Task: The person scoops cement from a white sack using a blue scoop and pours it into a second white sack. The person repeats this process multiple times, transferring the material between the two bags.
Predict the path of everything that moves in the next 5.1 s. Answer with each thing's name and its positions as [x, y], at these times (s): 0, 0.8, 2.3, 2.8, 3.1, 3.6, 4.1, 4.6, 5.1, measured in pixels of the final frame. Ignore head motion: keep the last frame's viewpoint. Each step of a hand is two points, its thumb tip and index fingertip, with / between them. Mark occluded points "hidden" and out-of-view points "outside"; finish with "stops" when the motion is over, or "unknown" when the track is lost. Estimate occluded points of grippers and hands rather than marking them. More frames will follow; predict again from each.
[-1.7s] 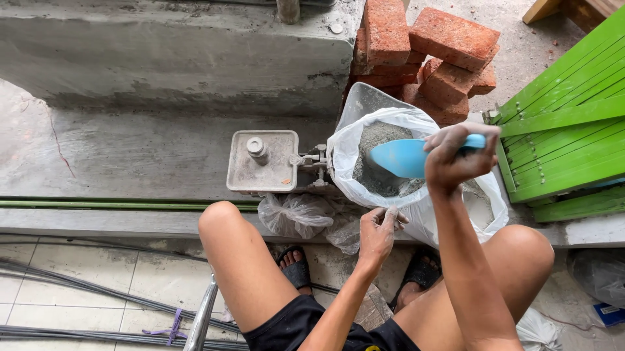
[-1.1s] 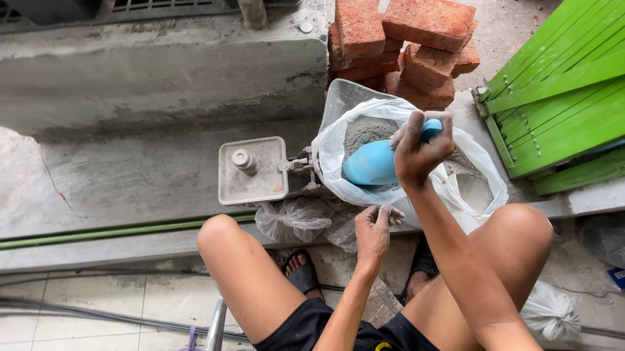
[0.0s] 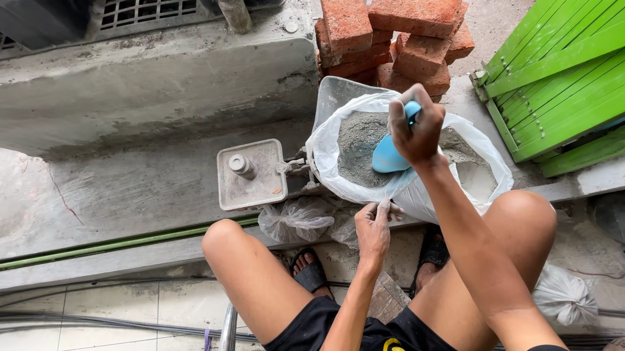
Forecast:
blue plastic scoop: [394, 148] [416, 127] [372, 124] [422, 121] [423, 124] [400, 134] [402, 140] [389, 155] [389, 155]
white plastic bag of cement: [363, 149] [368, 145] [368, 147] [367, 143] [365, 144] [363, 144] [370, 145] [372, 142] [373, 139]
left hand: [389, 197]/[401, 211] [340, 177]/[330, 182] [340, 113]/[338, 110] [331, 131]/[323, 137] [329, 134]/[325, 132] [325, 137]/[320, 142] [344, 149]/[337, 141] [354, 152]/[350, 135] [340, 139]/[338, 137]
right hand: [393, 103]/[394, 113] [411, 84]/[424, 117] [408, 96]/[413, 115] [505, 84]/[479, 109] [477, 78]/[473, 91] [420, 133]/[424, 142] [413, 137]/[431, 138] [403, 150]/[425, 156] [405, 152]/[422, 168]

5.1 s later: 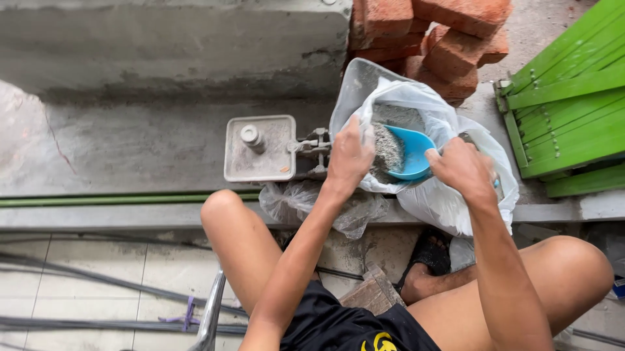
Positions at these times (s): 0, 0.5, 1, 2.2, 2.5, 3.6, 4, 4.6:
blue plastic scoop: [412, 154] [412, 150] [431, 135] [420, 146] [418, 145] [428, 141] [434, 138] [436, 146]
white plastic bag of cement: [402, 136] [398, 136] [395, 136] [384, 143] [389, 140] [397, 135] [395, 136] [392, 132]
left hand: [368, 130]/[365, 127] [350, 126]/[342, 128] [345, 106]/[340, 111] [430, 90]/[439, 92] [421, 75]/[431, 74] [354, 125]/[348, 122] [370, 128]/[351, 116] [355, 118]/[357, 114]
right hand: [430, 154]/[443, 172] [438, 152]/[438, 170] [459, 142]/[472, 167] [442, 150]/[440, 169] [443, 150]/[443, 167] [449, 143]/[461, 148] [466, 126]/[470, 129] [466, 126]/[466, 134]

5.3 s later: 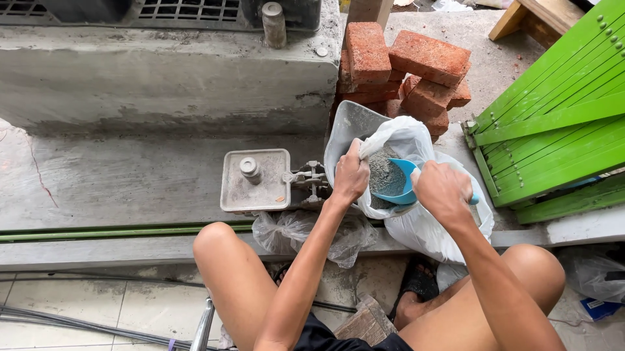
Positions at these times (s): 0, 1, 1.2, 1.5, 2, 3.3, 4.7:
left hand: [364, 157]/[367, 155] [348, 152]/[349, 148] [340, 153]/[340, 147] [358, 149]/[351, 155] [381, 154]/[349, 152] [344, 153]/[346, 155] [352, 147]/[349, 141]
right hand: [416, 172]/[428, 182] [414, 180]/[419, 197] [416, 182]/[420, 194] [419, 180]/[420, 193] [419, 182]/[421, 194] [422, 180]/[433, 212] [425, 173]/[428, 194]

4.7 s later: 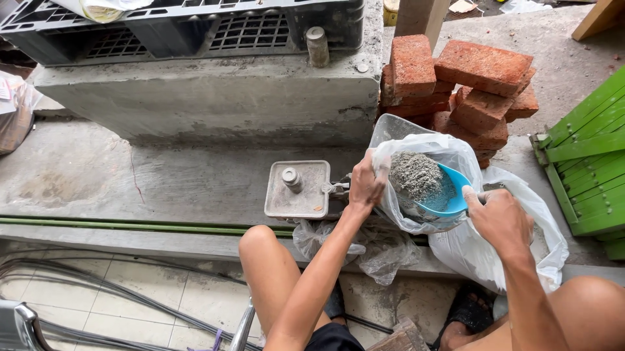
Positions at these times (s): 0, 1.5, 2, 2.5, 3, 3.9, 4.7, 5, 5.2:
blue plastic scoop: [445, 190] [465, 179] [470, 177] [466, 177] [461, 181] [462, 182] [451, 173] [446, 173] [453, 178]
left hand: [385, 159]/[385, 153] [397, 152]/[394, 135] [370, 140]/[378, 135] [380, 143]/[373, 145] [389, 157]/[386, 128] [362, 151]/[363, 149] [406, 139]/[409, 135] [403, 140]/[406, 139] [400, 138]/[393, 145]
right hand: [465, 187]/[469, 211] [484, 169]/[509, 194] [486, 169]/[513, 189] [484, 174]/[496, 187] [481, 180]/[491, 188] [477, 180]/[493, 184] [462, 178]/[485, 179] [458, 192]/[468, 175] [476, 206]/[493, 190]

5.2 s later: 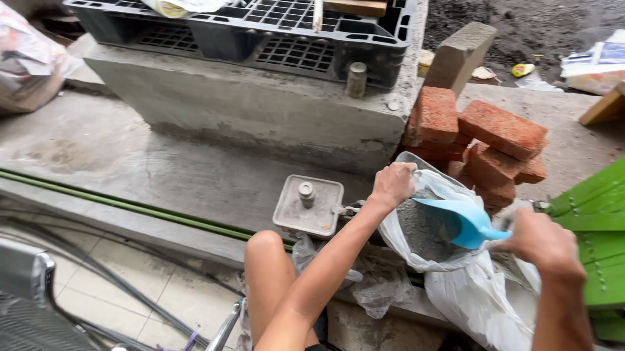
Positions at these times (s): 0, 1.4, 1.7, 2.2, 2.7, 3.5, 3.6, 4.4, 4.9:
blue plastic scoop: [463, 221] [457, 218] [465, 199] [448, 203] [461, 214] [461, 209] [464, 208] [461, 219] [463, 208]
left hand: [417, 175]/[410, 180] [418, 186]/[431, 179] [423, 180]/[430, 181] [420, 182]/[426, 182] [419, 183]/[409, 185] [414, 192]/[414, 194] [416, 192]/[414, 194] [423, 197]/[418, 186] [414, 178]/[433, 180]
right hand: [481, 251]/[499, 239] [497, 219]/[504, 239] [504, 212]/[504, 228] [477, 208]/[474, 228] [502, 227]/[508, 238] [486, 219]/[483, 243] [481, 220]/[476, 243] [511, 206]/[500, 235] [507, 219]/[496, 239]

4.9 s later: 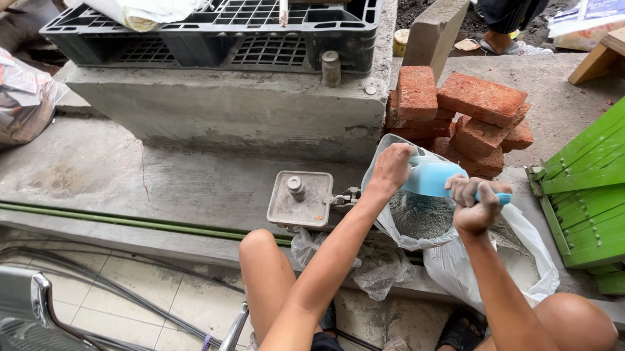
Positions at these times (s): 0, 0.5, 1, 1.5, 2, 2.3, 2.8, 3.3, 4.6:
blue plastic scoop: [437, 181] [427, 182] [424, 185] [418, 177] [420, 187] [426, 190] [430, 176] [433, 185] [446, 175]
left hand: [395, 159]/[414, 158] [408, 163]/[414, 167] [397, 161]/[403, 161] [394, 167]/[396, 167] [391, 172]/[395, 172] [391, 173]/[394, 173] [401, 172]/[399, 175] [403, 185]/[404, 172] [390, 197]/[390, 190]
right hand: [479, 186]/[473, 207] [472, 180]/[453, 200] [461, 159]/[468, 192] [435, 170]/[441, 197] [439, 179]/[445, 203] [446, 176]/[458, 204] [443, 178]/[451, 202] [461, 172]/[463, 198] [496, 181]/[487, 205]

